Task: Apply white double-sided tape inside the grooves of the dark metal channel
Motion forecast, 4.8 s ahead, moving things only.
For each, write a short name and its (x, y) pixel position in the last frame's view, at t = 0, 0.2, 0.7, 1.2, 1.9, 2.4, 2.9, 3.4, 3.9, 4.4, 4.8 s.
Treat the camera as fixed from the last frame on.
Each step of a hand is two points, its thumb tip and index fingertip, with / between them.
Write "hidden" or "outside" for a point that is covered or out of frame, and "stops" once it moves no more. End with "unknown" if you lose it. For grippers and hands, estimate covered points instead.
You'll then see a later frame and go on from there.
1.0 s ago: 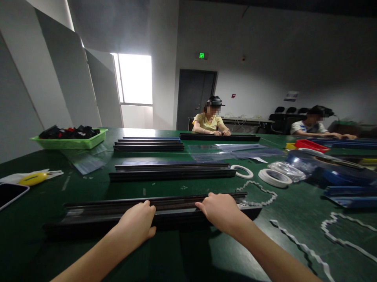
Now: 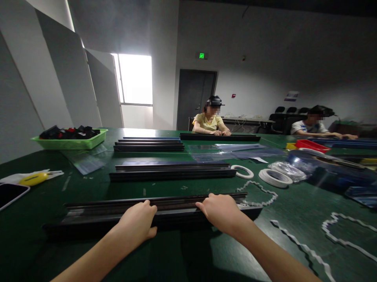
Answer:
left hand: (154, 227)/(154, 216) (155, 228)/(160, 212) (156, 227)/(151, 221) (157, 227)/(154, 217) (169, 222)/(163, 218) (161, 224)/(158, 221) (156, 226)/(150, 219) (155, 230)/(148, 220) (155, 234)/(155, 214) (157, 230)/(147, 222) (157, 229)/(148, 220)
right hand: (204, 207)/(198, 207) (204, 206)/(198, 206) (203, 205)/(199, 207) (201, 205)/(199, 207) (202, 206)/(198, 207) (193, 204)/(203, 210) (190, 205)/(200, 211) stops

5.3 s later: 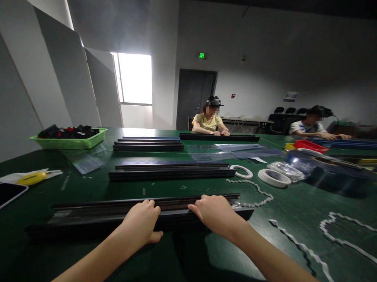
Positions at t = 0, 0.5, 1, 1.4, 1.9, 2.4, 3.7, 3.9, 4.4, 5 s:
dark metal channel: (152, 216) (152, 216) (151, 216) (142, 217) (141, 217) (140, 217) (140, 217) (141, 217) (135, 218) (131, 218)
left hand: (161, 231)/(158, 216) (171, 224)/(169, 215) (167, 225)/(168, 219) (159, 224)/(160, 220) (158, 225)/(152, 217) (158, 228)/(158, 212) (160, 227)/(158, 213) (169, 225)/(166, 216) (164, 225)/(162, 223) (161, 225)/(154, 218)

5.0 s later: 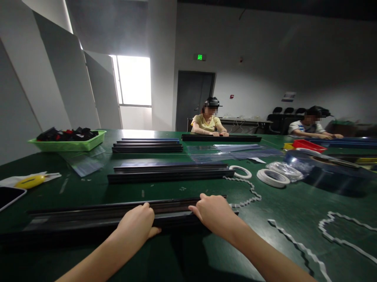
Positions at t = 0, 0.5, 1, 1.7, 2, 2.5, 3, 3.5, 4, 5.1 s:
dark metal channel: (130, 220) (129, 220) (129, 221) (128, 221) (128, 221) (129, 220) (128, 221) (122, 222) stops
left hand: (159, 227)/(153, 220) (160, 237)/(160, 212) (161, 233)/(155, 218) (163, 234)/(157, 217) (170, 230)/(162, 220) (169, 224)/(163, 221) (167, 224)/(164, 223) (161, 227)/(158, 223) (162, 229)/(153, 221) (163, 232)/(157, 220)

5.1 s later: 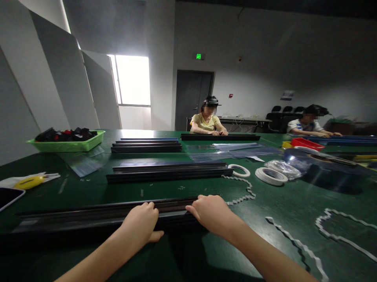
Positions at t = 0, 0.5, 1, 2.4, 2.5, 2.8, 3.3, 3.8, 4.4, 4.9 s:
thin white tape roll: hidden hidden hidden hidden hidden hidden (180, 211) (184, 213) (175, 210) (172, 212)
left hand: (162, 230)/(156, 219) (168, 226)/(167, 220) (165, 226)/(163, 223) (160, 234)/(160, 214) (160, 234)/(160, 215) (163, 230)/(159, 216) (175, 218)/(175, 209) (174, 218)/(172, 215) (161, 209)/(164, 213) (159, 212)/(162, 213)
right hand: (186, 206)/(197, 211) (187, 206)/(197, 210) (187, 208)/(196, 211) (191, 204)/(200, 210) (191, 205)/(201, 210) (189, 201)/(193, 206) (186, 211)/(180, 212) (184, 225)/(182, 211) (198, 199)/(191, 206) (192, 208)/(179, 207)

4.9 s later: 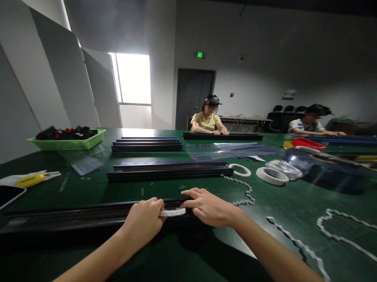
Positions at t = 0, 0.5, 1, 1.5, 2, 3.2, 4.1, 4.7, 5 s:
thin white tape roll: (173, 211) (173, 211) (171, 210) (170, 209) (171, 210) (171, 210) (171, 210) (177, 206) (196, 203)
crinkled white tape backing strip: (248, 193) (248, 193) (248, 193) (248, 193) (248, 193) (261, 194) (266, 202) stops
left hand: (160, 211)/(163, 212) (158, 211)/(162, 213) (155, 211)/(160, 213) (154, 212)/(159, 213) (155, 211)/(159, 213) (154, 211)/(160, 213) (156, 210)/(160, 213) (169, 211)/(164, 207) (171, 221)/(161, 216)
right hand: (193, 207)/(180, 207) (187, 210)/(189, 211) (187, 210)/(185, 210) (193, 202)/(201, 209) (200, 203)/(191, 209) (231, 204)/(225, 204) (223, 198)/(221, 200) (186, 204)/(180, 207) (196, 203)/(205, 204)

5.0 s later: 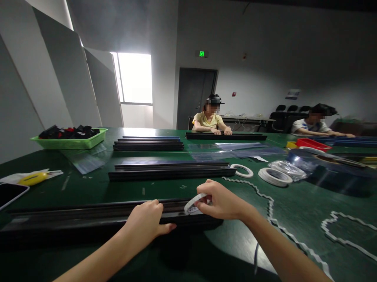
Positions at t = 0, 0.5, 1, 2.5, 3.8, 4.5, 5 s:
dark metal channel: (117, 219) (117, 220) (117, 220) (105, 220) stops
thin white tape roll: (197, 204) hidden hidden hidden (232, 197) stops
left hand: (172, 222)/(162, 216) (172, 225)/(166, 218) (172, 225)/(169, 219) (163, 227)/(150, 221) (170, 228)/(167, 219) (167, 230)/(155, 220) (168, 241)/(165, 210)
right hand: (198, 204)/(207, 205) (201, 210)/(213, 215) (202, 201)/(221, 207) (209, 203)/(209, 201) stops

